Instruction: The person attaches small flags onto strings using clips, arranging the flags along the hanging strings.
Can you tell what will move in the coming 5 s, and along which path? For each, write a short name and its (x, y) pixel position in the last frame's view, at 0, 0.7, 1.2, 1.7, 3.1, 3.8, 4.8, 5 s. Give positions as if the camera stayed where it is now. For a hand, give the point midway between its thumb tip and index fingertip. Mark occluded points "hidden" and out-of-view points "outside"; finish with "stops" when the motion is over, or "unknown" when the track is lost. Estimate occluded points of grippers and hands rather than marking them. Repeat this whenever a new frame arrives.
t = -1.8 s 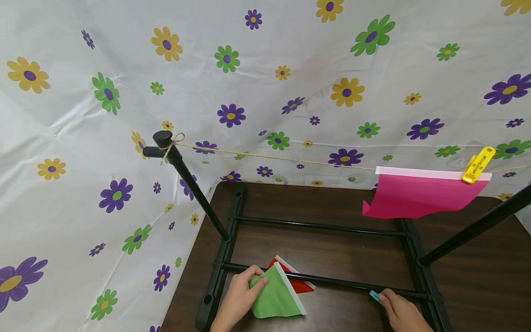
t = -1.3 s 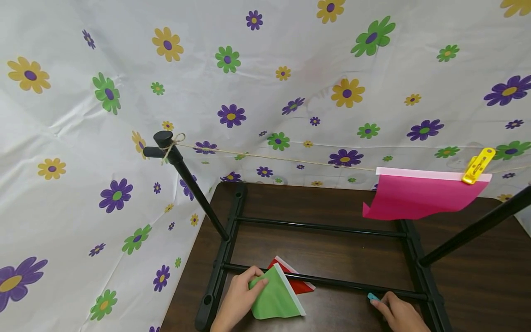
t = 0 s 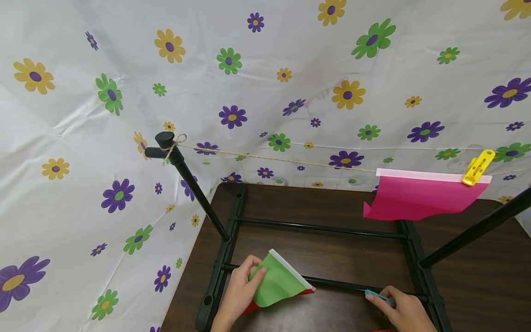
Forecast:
green triangular flag: (277, 280) (276, 268) (276, 269) (277, 264) (278, 256) (277, 252) (272, 244) (275, 246)
light blue clip: (378, 297) (381, 278) (386, 275) (385, 271) stops
left hand: (270, 271) (263, 261) (262, 260) (261, 257) (263, 246) (264, 244) (263, 239) (266, 239)
right hand: (380, 298) (387, 282) (390, 277) (391, 272) stops

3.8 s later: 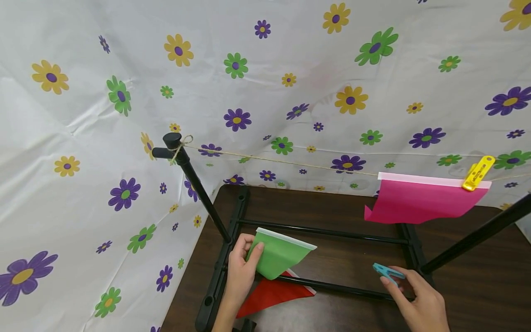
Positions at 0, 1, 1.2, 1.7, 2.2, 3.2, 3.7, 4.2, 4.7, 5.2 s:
green triangular flag: (279, 254) (274, 245) (277, 247) (276, 255) (279, 251) (277, 252) (278, 251) (278, 249) (277, 246) (281, 243)
light blue clip: (387, 272) (386, 273) (386, 273) (387, 275) (385, 277) (380, 286) (389, 282) (392, 280) (396, 279) (396, 278)
left hand: (266, 245) (265, 240) (268, 240) (270, 243) (270, 241) (270, 242) (270, 241) (269, 239) (265, 236) (267, 233)
right hand: (392, 274) (390, 275) (390, 275) (391, 277) (389, 279) (386, 288) (400, 289) (406, 290) (413, 292) (413, 291)

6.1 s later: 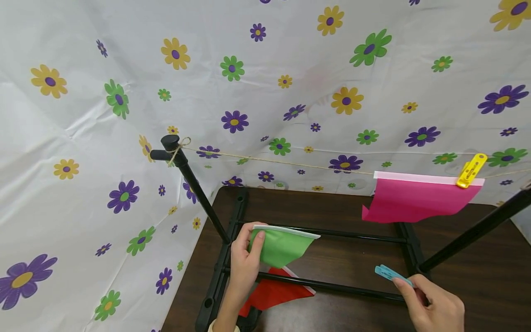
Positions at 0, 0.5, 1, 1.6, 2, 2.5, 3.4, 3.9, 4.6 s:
green triangular flag: (284, 245) (285, 246) (292, 241) (293, 237) (290, 236) (288, 223) (294, 216) (296, 211) (306, 199)
light blue clip: (392, 276) (390, 275) (389, 272) (391, 270) (392, 268) (391, 263) (394, 243) (396, 229) (396, 204)
left hand: (269, 232) (270, 232) (275, 228) (274, 222) (271, 219) (266, 209) (271, 200) (273, 196) (285, 186)
right hand: (410, 288) (408, 289) (408, 288) (411, 289) (413, 287) (410, 281) (412, 259) (414, 243) (414, 213)

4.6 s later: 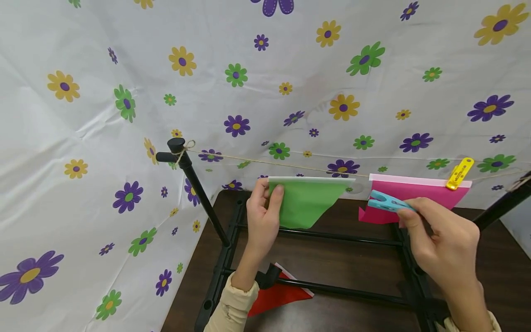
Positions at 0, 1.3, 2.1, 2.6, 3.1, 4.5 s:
green triangular flag: (305, 199) (312, 189) stops
light blue clip: (390, 203) (363, 169) (357, 172) (350, 173) (349, 175) (347, 187)
left hand: (285, 187) (292, 178) (292, 176) (294, 175) (295, 176) (286, 182)
right hand: (407, 212) (387, 180) (378, 179) (370, 180) (368, 183) (362, 168)

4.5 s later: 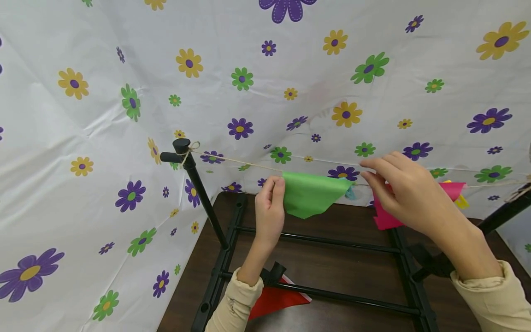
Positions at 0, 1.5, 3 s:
left hand: (289, 186) (290, 214) (281, 280)
right hand: (366, 175) (373, 219) (380, 270)

